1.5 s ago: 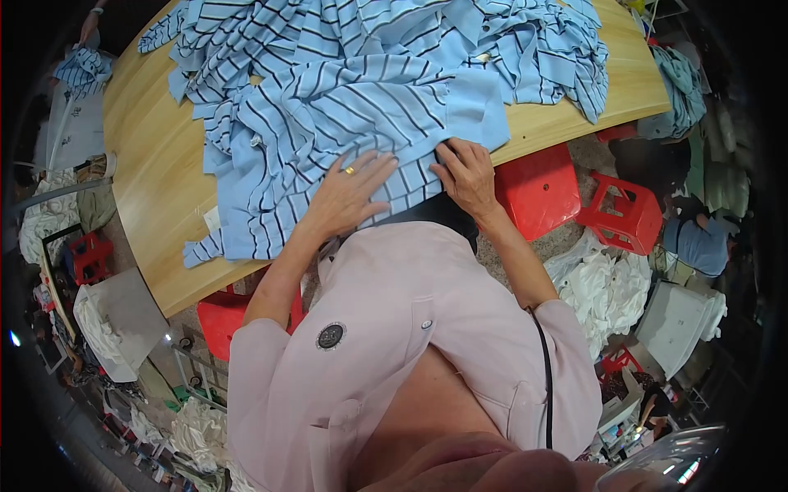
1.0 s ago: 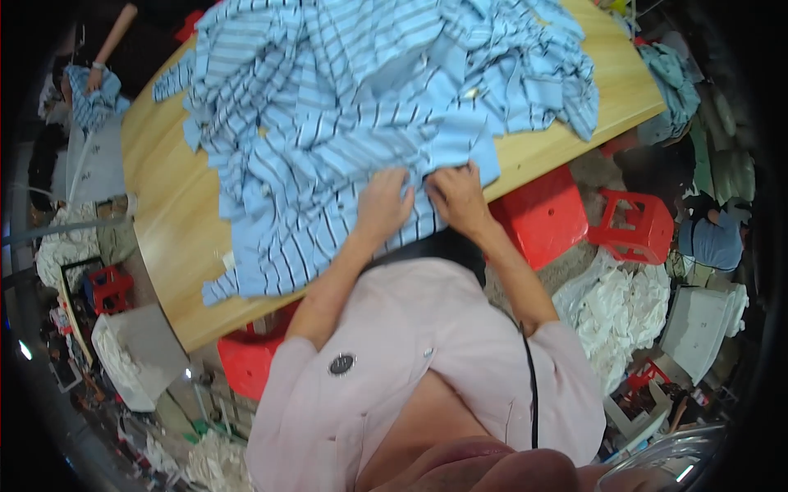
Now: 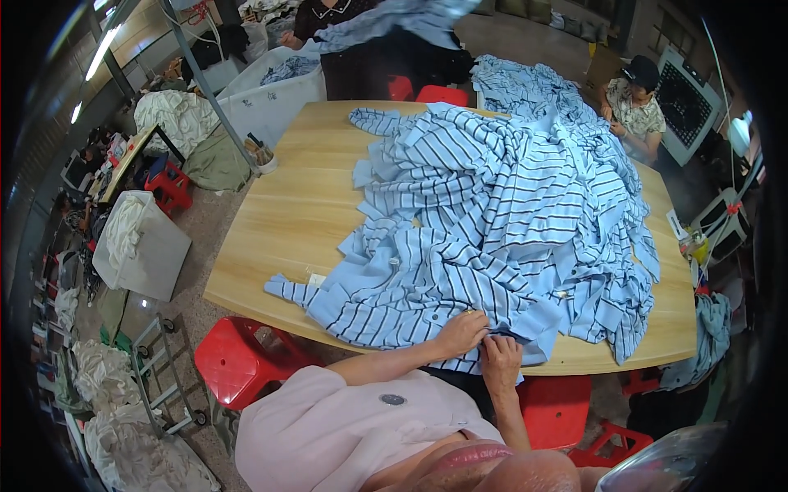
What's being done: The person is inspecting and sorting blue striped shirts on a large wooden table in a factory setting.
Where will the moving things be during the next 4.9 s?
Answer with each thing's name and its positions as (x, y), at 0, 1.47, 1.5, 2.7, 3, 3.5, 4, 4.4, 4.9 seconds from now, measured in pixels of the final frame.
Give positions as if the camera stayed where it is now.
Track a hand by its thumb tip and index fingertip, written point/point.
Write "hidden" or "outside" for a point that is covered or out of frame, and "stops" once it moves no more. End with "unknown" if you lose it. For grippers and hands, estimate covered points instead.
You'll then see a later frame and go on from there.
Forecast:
blue striped shirt: (425, 293) (441, 291) (439, 291) (431, 301) (431, 299) (439, 292) (431, 290) (434, 302) (438, 307)
left hand: (486, 333)/(484, 328) (471, 325)/(470, 323) (471, 324)/(470, 322) (483, 337)/(481, 335) (481, 337)/(481, 336) (473, 343)/(476, 338) (471, 334)/(474, 333) (475, 339)/(481, 336) (486, 346)/(488, 339)
right hand: (483, 348)/(487, 343) (475, 340)/(478, 336) (476, 341)/(479, 337) (488, 353)/(488, 343) (487, 350)/(488, 342) (483, 350)/(485, 344) (479, 343)/(482, 338) (489, 344)/(494, 341) (499, 362)/(502, 350)

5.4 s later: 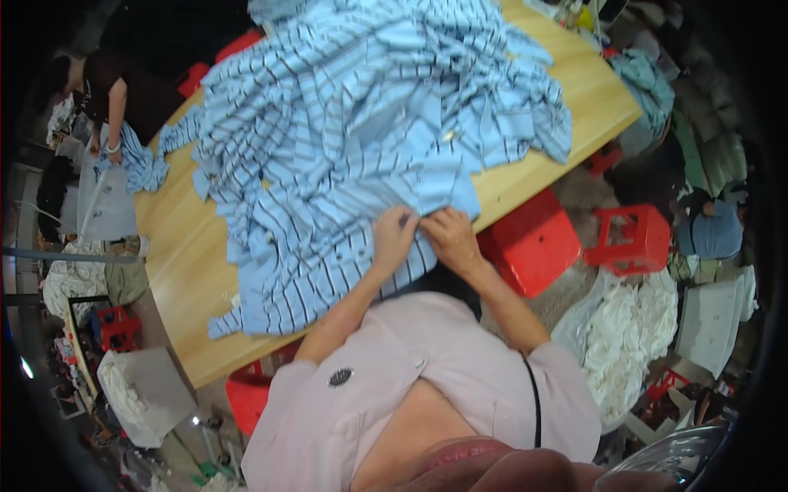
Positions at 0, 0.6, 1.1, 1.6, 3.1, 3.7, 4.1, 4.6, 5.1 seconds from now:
left hand: (416, 218)/(411, 220) (418, 220)/(415, 220) (420, 220)/(417, 218) (420, 222)/(418, 221) (427, 232)/(425, 224) (421, 224)/(422, 218) (416, 223)/(415, 219) (419, 246)/(427, 224) (408, 278)/(410, 250)
right hand: (429, 234)/(423, 224) (431, 232)/(425, 226) (430, 233)/(426, 228) (430, 234)/(425, 227) (434, 227)/(428, 218) (432, 222)/(430, 219) (429, 224)/(430, 222) (433, 232)/(436, 207) (468, 222)/(464, 214)

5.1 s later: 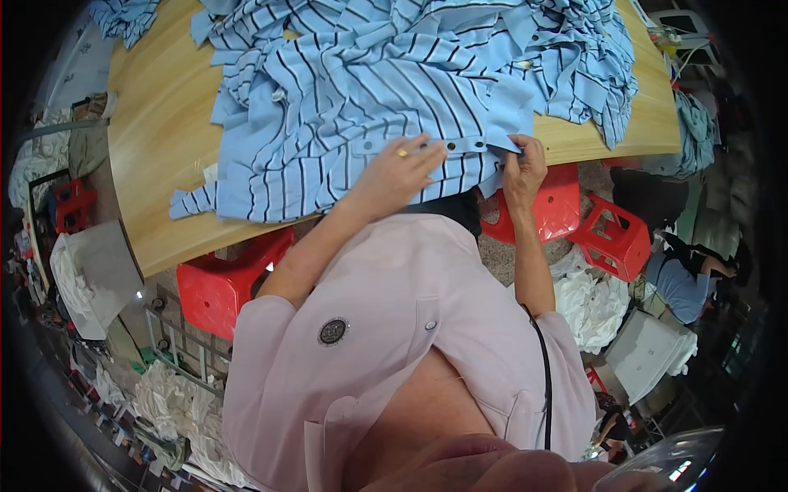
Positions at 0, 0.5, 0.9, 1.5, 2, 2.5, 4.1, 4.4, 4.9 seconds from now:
blue striped shirt: (363, 121) (374, 128) (357, 127) (371, 86) (610, 176) (521, 181) hidden hidden hidden
left hand: (427, 183)/(443, 155) (357, 174)/(355, 158) (338, 165)/(336, 155) (397, 136)/(314, 60) (424, 216)/(447, 150) (504, 118)/(515, 91) (391, 116)/(381, 77) (389, 113)/(381, 75) outside
right hand: (508, 150)/(508, 141) (503, 150)/(520, 129) (490, 134)/(500, 129) (443, 3)/outside unknown

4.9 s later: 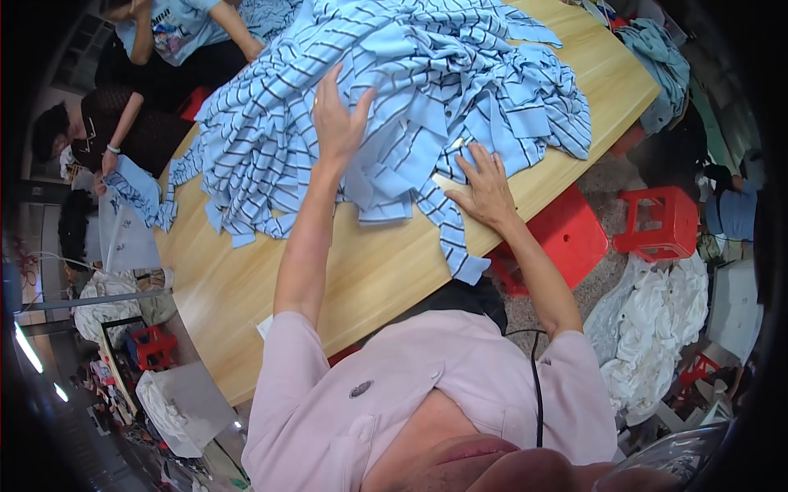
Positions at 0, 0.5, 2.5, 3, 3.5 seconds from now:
blue striped shirt: (363, 68) (358, 51) (317, 190) (287, 273) (308, 241)
left hand: (373, 95)/(340, 67) (391, 62)/(396, 52) unknown

